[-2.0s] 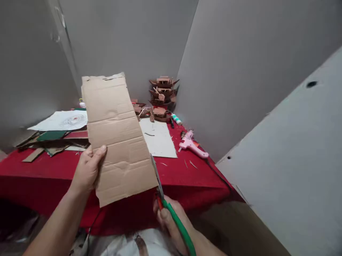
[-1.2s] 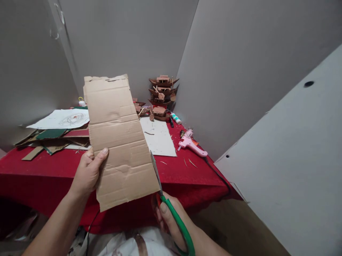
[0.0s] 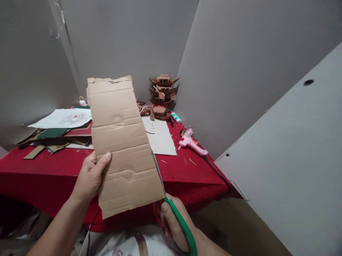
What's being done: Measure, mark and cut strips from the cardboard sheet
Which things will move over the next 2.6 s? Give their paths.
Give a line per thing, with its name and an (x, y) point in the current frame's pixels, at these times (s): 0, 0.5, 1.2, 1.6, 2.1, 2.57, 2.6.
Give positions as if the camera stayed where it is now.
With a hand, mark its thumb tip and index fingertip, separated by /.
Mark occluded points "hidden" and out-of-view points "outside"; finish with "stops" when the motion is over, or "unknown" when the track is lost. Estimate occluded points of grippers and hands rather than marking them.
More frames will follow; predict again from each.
brown cardboard sheet: (122, 145) (119, 154) (117, 161) (118, 163) (122, 170) (125, 173) (125, 173)
green and orange scissors: (167, 200) (166, 204) (171, 206) (173, 211) (172, 208) stops
left hand: (113, 154)/(113, 149) (113, 154)/(116, 148) (113, 166)/(114, 152) (114, 169)/(114, 155) (117, 173)/(116, 156) (120, 174)/(120, 159) (120, 174)/(120, 159)
right hand: (162, 203)/(151, 212) (162, 208)/(147, 212) (156, 211)/(145, 203) (162, 216)/(145, 211) (156, 212)/(145, 200) (154, 200)/(143, 198) (154, 199)/(143, 199)

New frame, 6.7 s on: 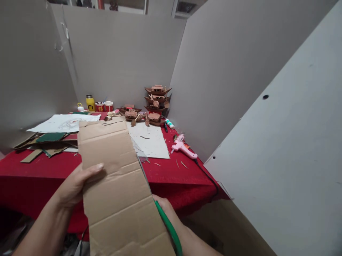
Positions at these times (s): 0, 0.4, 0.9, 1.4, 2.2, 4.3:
brown cardboard sheet: (119, 196) (125, 196) (126, 195) (130, 197) (99, 176) hidden
green and orange scissors: (158, 203) (161, 199) (161, 199) (160, 199) (159, 199) (156, 142)
left hand: (106, 169)/(110, 164) (111, 169)/(112, 159) (113, 168)/(113, 154) (116, 170)/(119, 163) (78, 151)/(78, 146) unknown
right hand: (143, 204)/(137, 206) (141, 205)/(139, 199) (142, 201)/(138, 199) unknown

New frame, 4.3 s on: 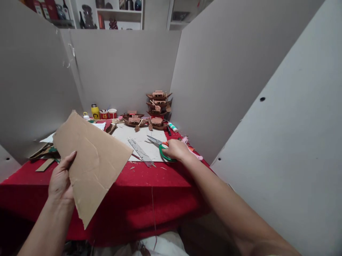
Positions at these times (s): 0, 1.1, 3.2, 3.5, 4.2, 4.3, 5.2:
brown cardboard sheet: hidden (85, 172) (102, 136) (100, 127) (120, 110) (124, 111) (125, 132)
thin cardboard offcut: (153, 213) (153, 213) (88, 230) hidden hidden hidden hidden
right hand: (164, 149)/(168, 148) (146, 148)/(146, 143) outside (106, 231)/(94, 221) (149, 121)/(146, 124) (159, 112)/(157, 114) (147, 115)/(141, 120)

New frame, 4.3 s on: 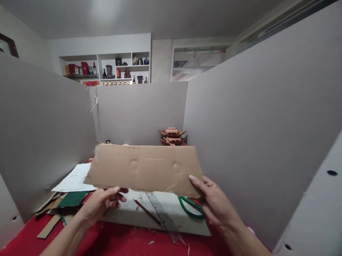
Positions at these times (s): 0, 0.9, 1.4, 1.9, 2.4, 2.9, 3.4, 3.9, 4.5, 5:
brown cardboard sheet: (145, 169) (147, 199) (150, 205) (152, 205) (154, 201) (156, 202) (154, 197) (119, 178) (114, 180) (116, 192)
red pencil: (148, 212) (148, 212) (148, 212) (148, 212) (148, 212) (148, 212) (148, 212) (148, 212) (145, 209) (162, 180)
left hand: (120, 188)/(122, 189) (138, 184)/(144, 183) (135, 162)/(136, 158) (129, 165)/(134, 166) (138, 180)/(144, 182) (141, 184)/(147, 185) (141, 184)/(146, 183) (110, 164)/(109, 156) (106, 163)/(105, 158) (112, 166)/(115, 163)
right hand: (188, 177)/(184, 174) (172, 175)/(164, 177) (161, 190)/(154, 192) (163, 187)/(155, 188) (166, 183)/(159, 183) (168, 182)/(160, 183) (169, 182)/(161, 183) (160, 204)/(160, 200) (153, 220)/(148, 213) (160, 186)/(158, 192)

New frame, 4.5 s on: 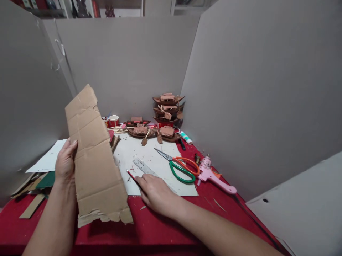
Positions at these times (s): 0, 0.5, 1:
brown cardboard sheet: (96, 160) (100, 173) (119, 171)
red pencil: (135, 181) (153, 153) hidden
left hand: (81, 142)/(80, 135) (91, 145)/(95, 140) (102, 149)/(106, 144)
right hand: (144, 191)/(139, 185) (152, 159)/(149, 166) (133, 165)/(132, 163)

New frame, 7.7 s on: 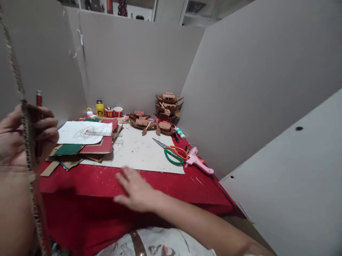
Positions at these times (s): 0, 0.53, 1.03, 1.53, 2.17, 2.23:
brown cardboard sheet: hidden hidden hidden (98, 150) (144, 168) (145, 171)
right hand: (118, 201)/(119, 176) (114, 213)/(111, 185) (190, 178)/(190, 172) (184, 180)/(182, 184) (159, 149)/(157, 153) (158, 151)/(157, 156)

